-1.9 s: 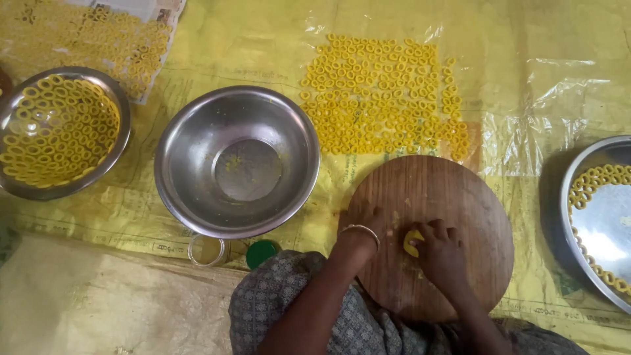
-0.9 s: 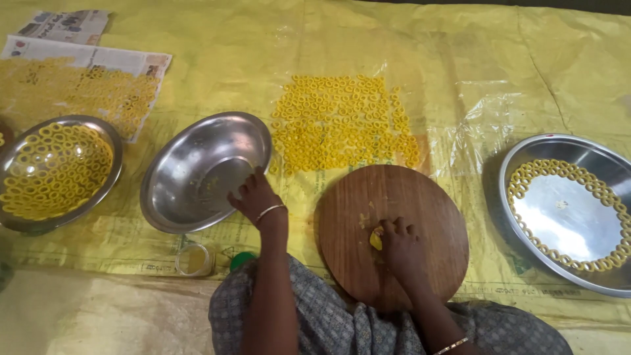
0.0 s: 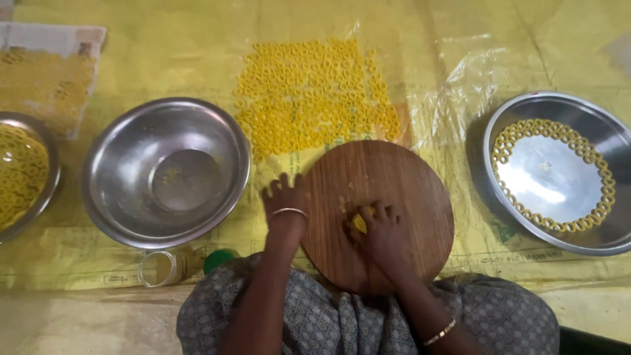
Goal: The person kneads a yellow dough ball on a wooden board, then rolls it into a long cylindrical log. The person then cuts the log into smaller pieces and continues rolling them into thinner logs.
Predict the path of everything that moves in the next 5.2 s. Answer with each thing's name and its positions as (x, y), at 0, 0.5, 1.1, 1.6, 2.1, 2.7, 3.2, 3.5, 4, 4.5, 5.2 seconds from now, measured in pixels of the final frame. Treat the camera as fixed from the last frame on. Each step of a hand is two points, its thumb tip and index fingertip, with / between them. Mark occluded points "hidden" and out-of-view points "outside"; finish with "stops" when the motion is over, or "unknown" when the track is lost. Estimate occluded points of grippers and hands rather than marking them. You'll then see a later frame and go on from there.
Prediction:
yellow dough lump: (361, 222) (358, 221) (362, 230) (368, 251) (372, 260) (356, 258) (357, 256) (393, 248) (464, 221) (406, 213) (371, 199)
left hand: (305, 196)/(296, 175) (327, 226)/(313, 205) (325, 227)/(312, 208) (328, 221)/(310, 182) (231, 161)/(174, 179) (271, 161)/(231, 160) (278, 164)/(241, 161) (282, 164)/(246, 161) (288, 163)/(253, 158) (291, 165)/(256, 160) (311, 169)/(277, 157)
right hand: (351, 228)/(359, 211) (355, 205)/(366, 206) (356, 245)/(362, 224) (369, 279)/(366, 252) (387, 261)/(381, 248) (355, 277)/(353, 237) (353, 268)/(356, 245) (406, 236)/(392, 231) (479, 223)/(479, 205) (385, 246)/(384, 211) (372, 193)/(376, 182)

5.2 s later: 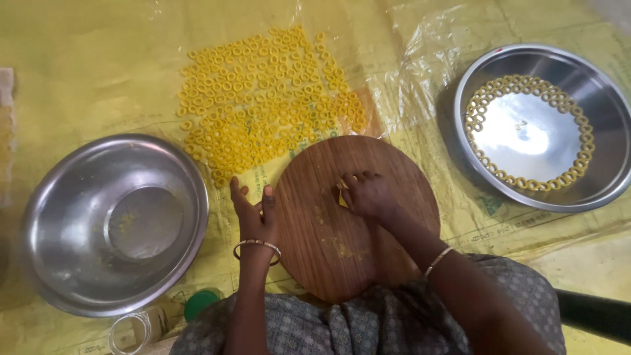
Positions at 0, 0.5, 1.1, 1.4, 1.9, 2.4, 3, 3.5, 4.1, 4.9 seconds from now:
yellow dough lump: (344, 197) (369, 221) (364, 231) (361, 232) (357, 235) (352, 237) (335, 244) (346, 224) (357, 229) (348, 225)
left hand: (271, 190)/(232, 180) (275, 193)/(239, 184) (282, 191)/(244, 178) (286, 191)/(245, 176) (283, 194)/(244, 184) (282, 199)/(247, 184) (299, 201)/(262, 182) (417, 328)/(406, 316) (373, 331)/(372, 319) (398, 324)/(392, 320)
right hand: (344, 192)/(347, 179) (359, 259)/(352, 236) (345, 250)/(385, 211) (310, 197)/(319, 187) (318, 205)/(316, 195) (372, 269)/(355, 244) (331, 245)/(327, 227) (343, 221)/(341, 203) (375, 246)/(359, 226) (346, 239)/(345, 215)

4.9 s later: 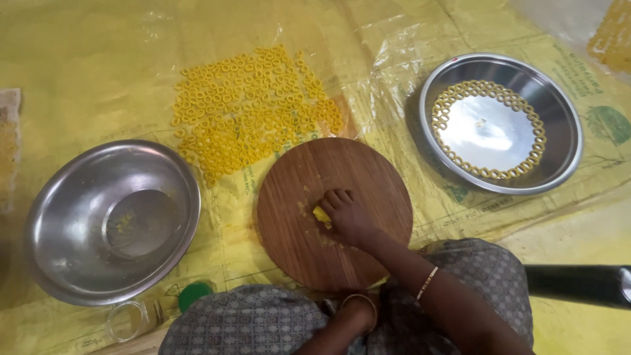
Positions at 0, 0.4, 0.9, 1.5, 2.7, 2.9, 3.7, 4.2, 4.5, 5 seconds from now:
yellow dough lump: (322, 214) (309, 199) (325, 228) (316, 236) (324, 219) (323, 201) (317, 204) (334, 219) (327, 214) (317, 205)
left hand: (379, 312)/(373, 310) (374, 315)/(375, 309) (287, 254)/(287, 234) (289, 267)/(268, 228) (294, 243)/(266, 229) (297, 255)/(265, 230) (290, 233)/(265, 222) (296, 235)/(270, 223) (295, 243)/(271, 224) (289, 252)/(269, 232)
right hand: (322, 227)/(320, 205) (311, 208)/(313, 187) (327, 252)/(321, 222) (305, 246)/(311, 227) (335, 245)/(331, 219) (303, 228)/(297, 202) (307, 224)/(304, 194) (334, 251)/(321, 227) (282, 191)/(275, 166) (298, 223)/(293, 194)

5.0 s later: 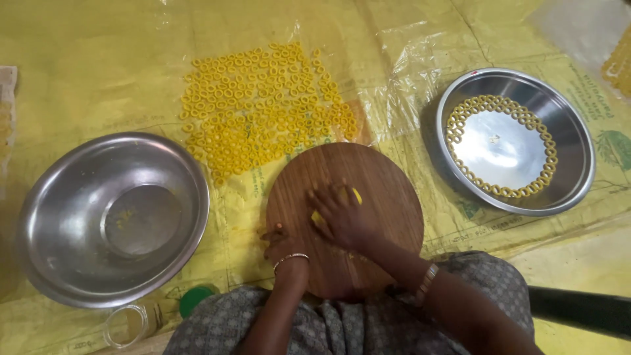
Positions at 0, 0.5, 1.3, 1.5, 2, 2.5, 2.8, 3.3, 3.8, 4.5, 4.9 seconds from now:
yellow dough lump: (335, 205) (362, 250) (335, 228) (342, 230) (356, 237) (348, 235) (350, 236) (335, 246) (350, 243) (352, 233) (339, 214)
left hand: (299, 250)/(279, 230) (298, 247)/(274, 222) (296, 249)/(282, 234) (297, 244)/(280, 234) (297, 249)/(281, 238) (301, 257)/(287, 240) (296, 239)/(273, 221) (301, 254)/(285, 242) (301, 239)/(272, 226) (297, 252)/(278, 234) (302, 256)/(275, 233)
right hand: (314, 224)/(311, 193) (375, 277)/(361, 255) (338, 242)/(334, 203) (348, 232)/(344, 209) (360, 224)/(365, 198) (340, 215)/(340, 203) (347, 215)/(346, 198) (335, 254)/(325, 231) (353, 226)/(348, 220) (368, 233)/(361, 221) (316, 190)/(318, 162)

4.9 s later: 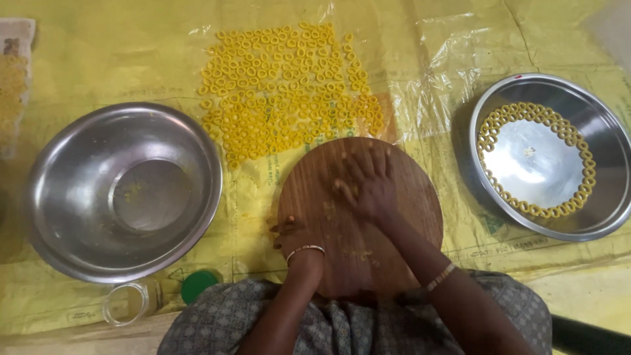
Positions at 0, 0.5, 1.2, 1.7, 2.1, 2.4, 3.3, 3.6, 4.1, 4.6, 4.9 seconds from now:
yellow dough lump: (359, 210) (347, 187) (369, 233) (358, 225) (346, 198) (361, 217) (369, 172) (359, 156) (346, 213) (330, 211) (327, 195)
left hand: (313, 246)/(289, 218) (307, 239)/(294, 230) (316, 229)/(292, 215) (311, 251)/(297, 228) (307, 225)/(282, 211) (309, 237)/(284, 210) (309, 232)/(288, 218) (298, 236)/(284, 218) (308, 238)/(290, 224) (313, 245)/(301, 232) (306, 225)/(282, 213)
right hand: (340, 182)/(346, 153) (337, 146)/(348, 123) (376, 262)/(361, 235) (357, 237)/(357, 214) (345, 209)/(351, 189) (363, 236)/(365, 205) (321, 182)/(322, 151) (305, 139)/(310, 108) (329, 248)/(329, 216) (344, 223)/(343, 202) (336, 194)/(344, 185)

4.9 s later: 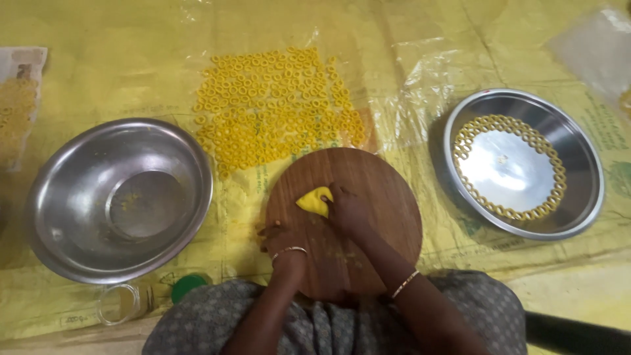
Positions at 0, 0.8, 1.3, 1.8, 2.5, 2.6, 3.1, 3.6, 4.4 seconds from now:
yellow dough lump: (315, 201) (339, 224) (342, 219) (334, 218) (327, 212) (326, 213) (326, 229) (332, 216) (349, 219)
left hand: (298, 232)/(275, 222) (306, 241)/(294, 216) (327, 240)/(327, 227) (334, 241)/(329, 226) (330, 240)/(318, 224) (331, 234)/(326, 221) (300, 250)/(297, 244) (297, 252)/(295, 244) (297, 238)/(289, 235)
right hand: (324, 199)/(331, 191) (370, 232)/(363, 216) (343, 224)/(349, 202) (343, 207)/(341, 192) (332, 221)/(331, 195) (330, 215)/(334, 194) (322, 254)/(333, 209) (331, 216)/(333, 196) (364, 227)/(357, 211)

